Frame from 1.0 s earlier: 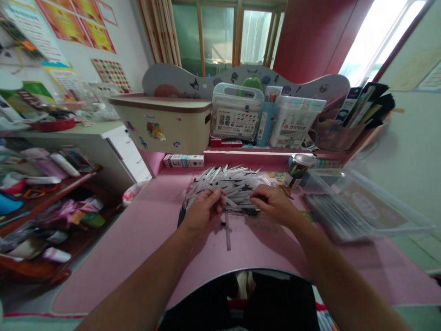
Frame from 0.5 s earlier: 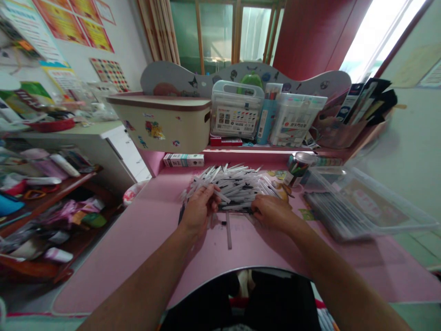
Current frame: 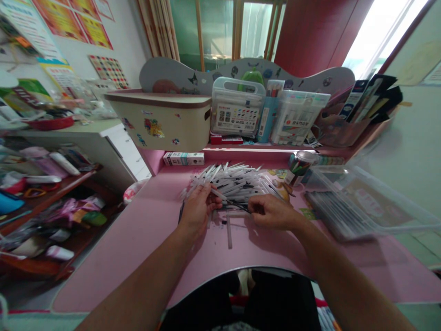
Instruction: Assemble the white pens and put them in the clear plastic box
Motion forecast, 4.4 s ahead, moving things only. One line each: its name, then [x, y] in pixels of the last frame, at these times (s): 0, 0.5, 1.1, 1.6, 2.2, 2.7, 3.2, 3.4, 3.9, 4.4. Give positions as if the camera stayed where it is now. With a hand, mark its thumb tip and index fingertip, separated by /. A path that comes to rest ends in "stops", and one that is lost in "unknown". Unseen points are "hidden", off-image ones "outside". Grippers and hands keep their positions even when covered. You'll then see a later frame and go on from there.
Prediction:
white pen: [216, 192] [221, 194] [205, 185] [202, 182] [202, 182] [202, 182] [202, 182] [203, 183] [206, 183] [210, 185]
translucent pen barrel: [238, 214] [238, 235] [235, 247] [246, 224] [228, 237] stops
translucent pen barrel: [229, 231] [229, 231] [229, 231] [229, 231] [229, 231] [228, 218] [230, 226] [231, 229] hidden hidden
left hand: [210, 184]/[214, 188] [220, 187]/[221, 192] [202, 183]/[207, 184] [198, 184]/[202, 184] [197, 183]/[202, 182] [196, 183]/[201, 181] [195, 183]/[201, 181] [195, 182]/[202, 181] [203, 185]/[207, 184] [206, 185]/[210, 183]
right hand: [256, 217]/[255, 218] [245, 215]/[247, 213] [245, 251]/[246, 247] [254, 228]/[257, 234] [234, 234]/[231, 225] [234, 242]/[229, 241] [229, 245]/[227, 244] [233, 220]/[229, 222] [226, 221]/[227, 223] [227, 221]/[226, 224]

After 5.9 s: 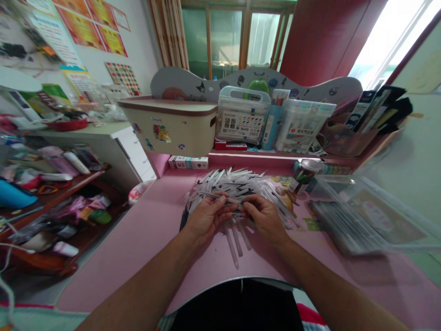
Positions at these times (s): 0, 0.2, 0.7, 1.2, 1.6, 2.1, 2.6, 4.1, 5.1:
white pen: [224, 200] [223, 199] [225, 199] [226, 199] [226, 200] [227, 200] [227, 200] [237, 189] [243, 195]
left hand: [226, 198]/[224, 196] [226, 198]/[225, 195] [228, 200]/[226, 196] [230, 201]/[228, 197] [230, 201]/[229, 197] [230, 202]/[229, 198] [229, 201]/[228, 198] [196, 182]/[197, 181] [184, 191]/[186, 185]
right hand: [243, 205]/[242, 203] [241, 205]/[242, 203] [246, 205]/[245, 204] [246, 206]/[245, 203] [247, 204]/[245, 205] [247, 206]/[246, 206] [247, 207]/[246, 209] [242, 208]/[244, 208] [248, 217]/[247, 212]

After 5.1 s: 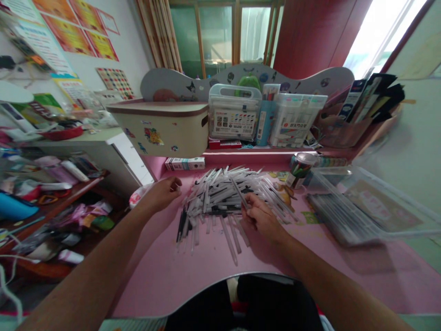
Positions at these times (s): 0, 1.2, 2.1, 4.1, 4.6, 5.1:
white pen: [239, 193] [225, 201] [226, 206] hidden hidden hidden
left hand: [181, 193]/[183, 187] [213, 187]/[215, 199] [214, 194]/[213, 208] [209, 194]/[214, 200] [205, 190]/[208, 188] [200, 189]/[202, 187]

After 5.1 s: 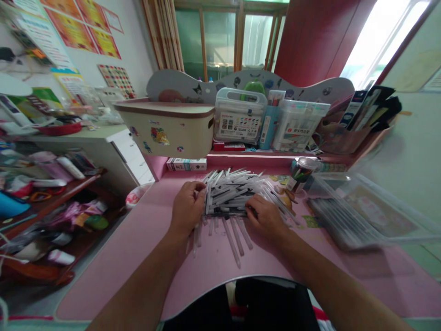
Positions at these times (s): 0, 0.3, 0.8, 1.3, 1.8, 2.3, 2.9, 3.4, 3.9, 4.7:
white pen: [208, 198] [206, 202] [206, 195] [202, 195] [206, 193] [205, 193] [212, 191] [220, 192] [212, 177] [207, 183]
left hand: [204, 190]/[205, 189] [215, 207]/[210, 200] [204, 201]/[205, 189] [200, 184]/[199, 185] [206, 187]/[206, 194] [203, 185]/[203, 194] [215, 192]/[213, 196] [220, 198]/[216, 197] [202, 189]/[202, 188] [204, 189]/[203, 188]
right hand: [249, 208]/[246, 212] [248, 206]/[246, 211] [247, 209]/[245, 212] [245, 217]/[244, 217] [247, 215]/[245, 217] [251, 211]/[249, 212] [249, 204]/[251, 206] [261, 205]/[256, 196] [260, 200]/[258, 196] [231, 224]/[227, 223]

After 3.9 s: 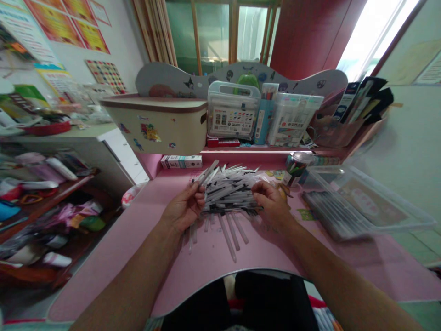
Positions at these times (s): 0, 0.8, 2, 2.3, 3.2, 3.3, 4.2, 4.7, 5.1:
white pen: [207, 174] [201, 180] [201, 179] [202, 179] [210, 191] [211, 191] [219, 193] [222, 193] [224, 194]
left hand: [196, 186]/[197, 185] [199, 186]/[198, 186] [200, 185]/[198, 185] [200, 186]/[198, 185] [211, 196]/[214, 192] [213, 197]/[215, 193] [216, 196]/[216, 193] [218, 198]/[218, 194] [217, 198]/[218, 198]
right hand: [255, 196]/[253, 191] [227, 220]/[223, 219] [225, 219]/[224, 220] [225, 224]/[225, 225] [250, 190]/[248, 188] [251, 190]/[249, 187] [248, 193]/[247, 190] [247, 192]/[247, 191] [249, 194]/[248, 194]

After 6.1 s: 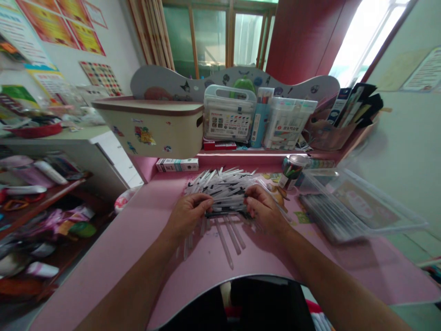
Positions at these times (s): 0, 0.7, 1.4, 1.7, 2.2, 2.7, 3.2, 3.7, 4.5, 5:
white pen: [224, 199] [229, 201] [228, 198] [228, 197] [234, 185] [243, 189] [238, 188] [230, 203] [223, 212] [222, 208]
left hand: [215, 201]/[214, 204] [214, 204]/[216, 205] [214, 204]/[215, 204] [214, 204]/[215, 202] [206, 198]/[205, 196] [206, 227]/[214, 222] [207, 226]/[212, 227] [216, 206]/[217, 203] [211, 198]/[218, 200] [211, 197]/[211, 213]
right hand: [247, 200]/[246, 196] [248, 194]/[249, 208] [245, 198]/[249, 209] [244, 200]/[245, 205] [244, 197]/[241, 195] [249, 206]/[243, 200] [245, 199]/[242, 203] [243, 209]/[237, 204] [233, 221]/[233, 224] [231, 221]/[232, 228]

